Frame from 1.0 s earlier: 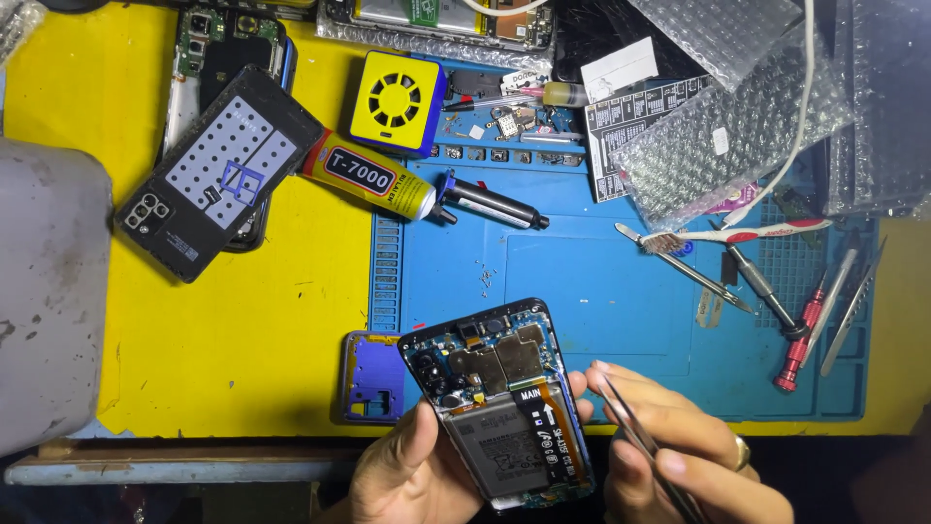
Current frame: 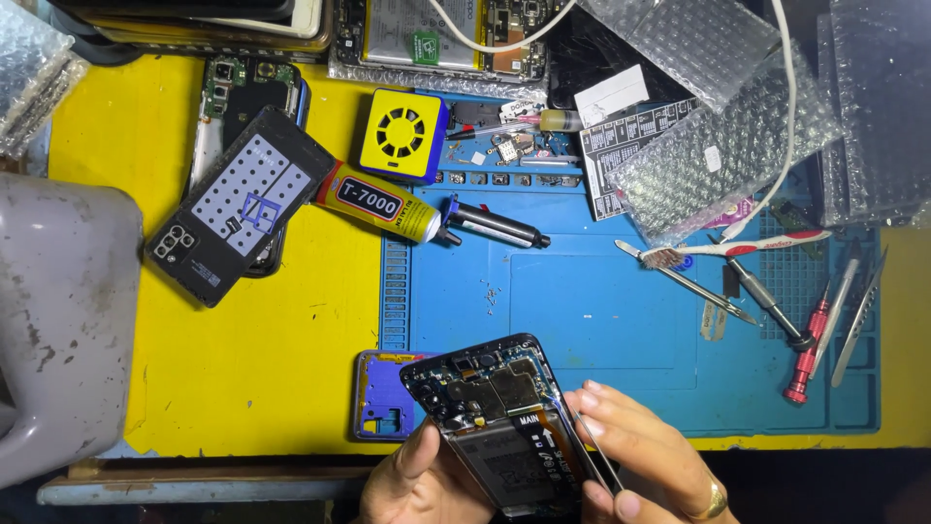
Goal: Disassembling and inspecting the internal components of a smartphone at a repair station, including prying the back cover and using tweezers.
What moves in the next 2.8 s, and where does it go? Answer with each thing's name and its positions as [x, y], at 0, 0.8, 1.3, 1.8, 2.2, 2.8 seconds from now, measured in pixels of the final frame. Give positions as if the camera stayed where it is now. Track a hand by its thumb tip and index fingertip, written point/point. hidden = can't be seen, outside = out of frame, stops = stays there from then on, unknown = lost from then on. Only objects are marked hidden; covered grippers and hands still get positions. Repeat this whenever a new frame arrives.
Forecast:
right hand: [616, 489]/[590, 421] [586, 494]/[601, 484] [591, 497]/[606, 489] [604, 486]/[614, 448] [608, 483]/[631, 476] [595, 484]/[627, 477]

